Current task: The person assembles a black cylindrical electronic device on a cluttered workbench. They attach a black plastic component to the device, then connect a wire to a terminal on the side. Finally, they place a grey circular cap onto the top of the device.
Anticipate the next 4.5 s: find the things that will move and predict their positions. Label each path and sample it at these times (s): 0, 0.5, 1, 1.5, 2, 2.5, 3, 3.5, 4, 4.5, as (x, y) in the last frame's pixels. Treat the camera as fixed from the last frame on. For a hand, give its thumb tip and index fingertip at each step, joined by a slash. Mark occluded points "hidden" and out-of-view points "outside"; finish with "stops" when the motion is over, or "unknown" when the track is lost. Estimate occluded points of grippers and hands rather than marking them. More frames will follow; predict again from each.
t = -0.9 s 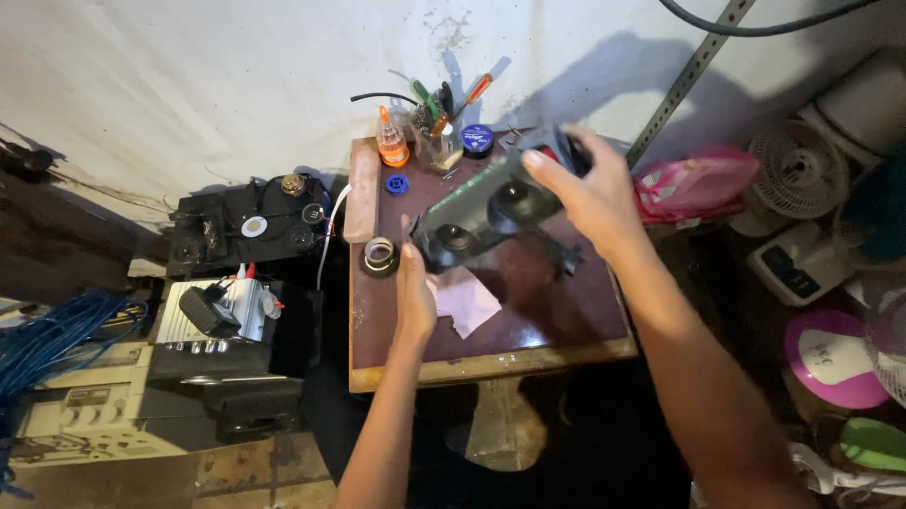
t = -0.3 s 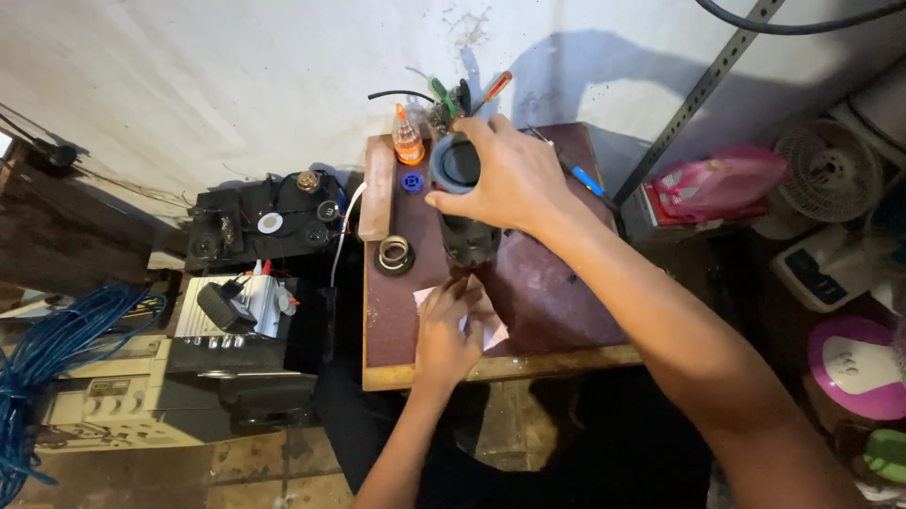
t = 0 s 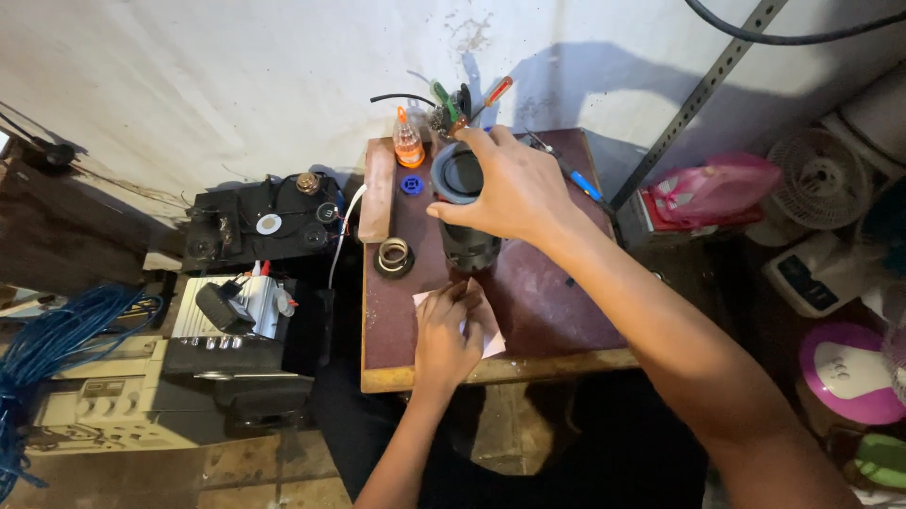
long black plastic component: (559, 259) (559, 259) (559, 259) (559, 259) (559, 259) (555, 254) (552, 250) (550, 248) (589, 269) (556, 290)
right hand: (437, 208)/(458, 135) (457, 223)/(475, 149) (460, 223)/(479, 171) (455, 221)/(478, 131) (510, 158)/(506, 121) (519, 191)/(524, 174) (513, 189)/(508, 182) (548, 224)/(551, 210) (587, 295)/(609, 285) (564, 315)/(576, 295)

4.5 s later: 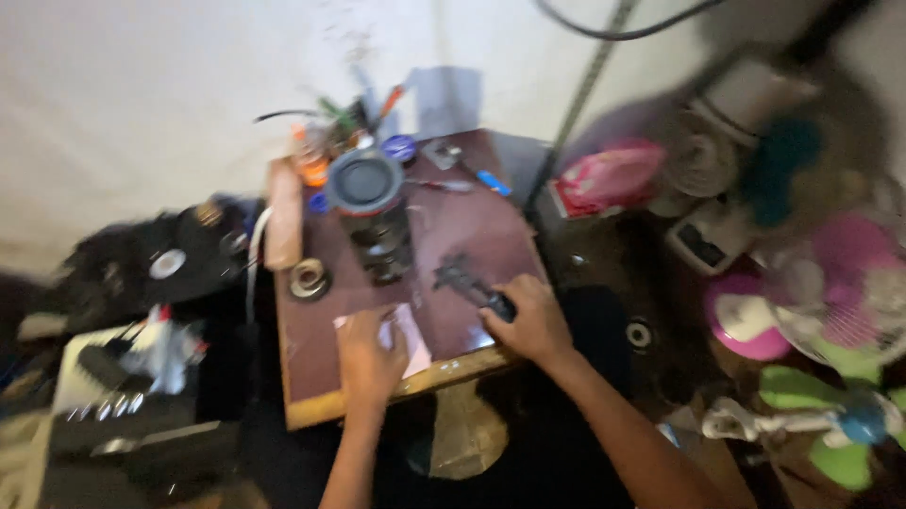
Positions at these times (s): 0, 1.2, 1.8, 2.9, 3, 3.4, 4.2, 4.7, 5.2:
black cylindrical speaker with grey end cap: (372, 215) (372, 215) (372, 215) (514, 222) (511, 222) (509, 222) (513, 222) stops
long black plastic component: (474, 288) (625, 262) hidden hidden hidden hidden hidden hidden hidden
black tape roll with a small ring on top: (307, 280) (307, 280) (307, 280) (307, 280) (307, 280) (307, 277) (319, 279) (269, 166) (281, 173)
left hand: (393, 327)/(396, 308) (403, 302)/(403, 293) (396, 321)/(399, 306) (396, 328)/(394, 315) (390, 325)/(386, 309) (327, 292)/(309, 277) (329, 295)/(313, 287) (282, 178)/(260, 182) (293, 182)/(277, 180)
right hand: (487, 311)/(496, 290) (611, 275)/(622, 281) (483, 245)/(491, 212) (473, 276)/(519, 233) (470, 277)/(513, 234) (469, 279)/(510, 231) (474, 277)/(507, 234) (472, 273)/(501, 240) (475, 274)/(499, 247)

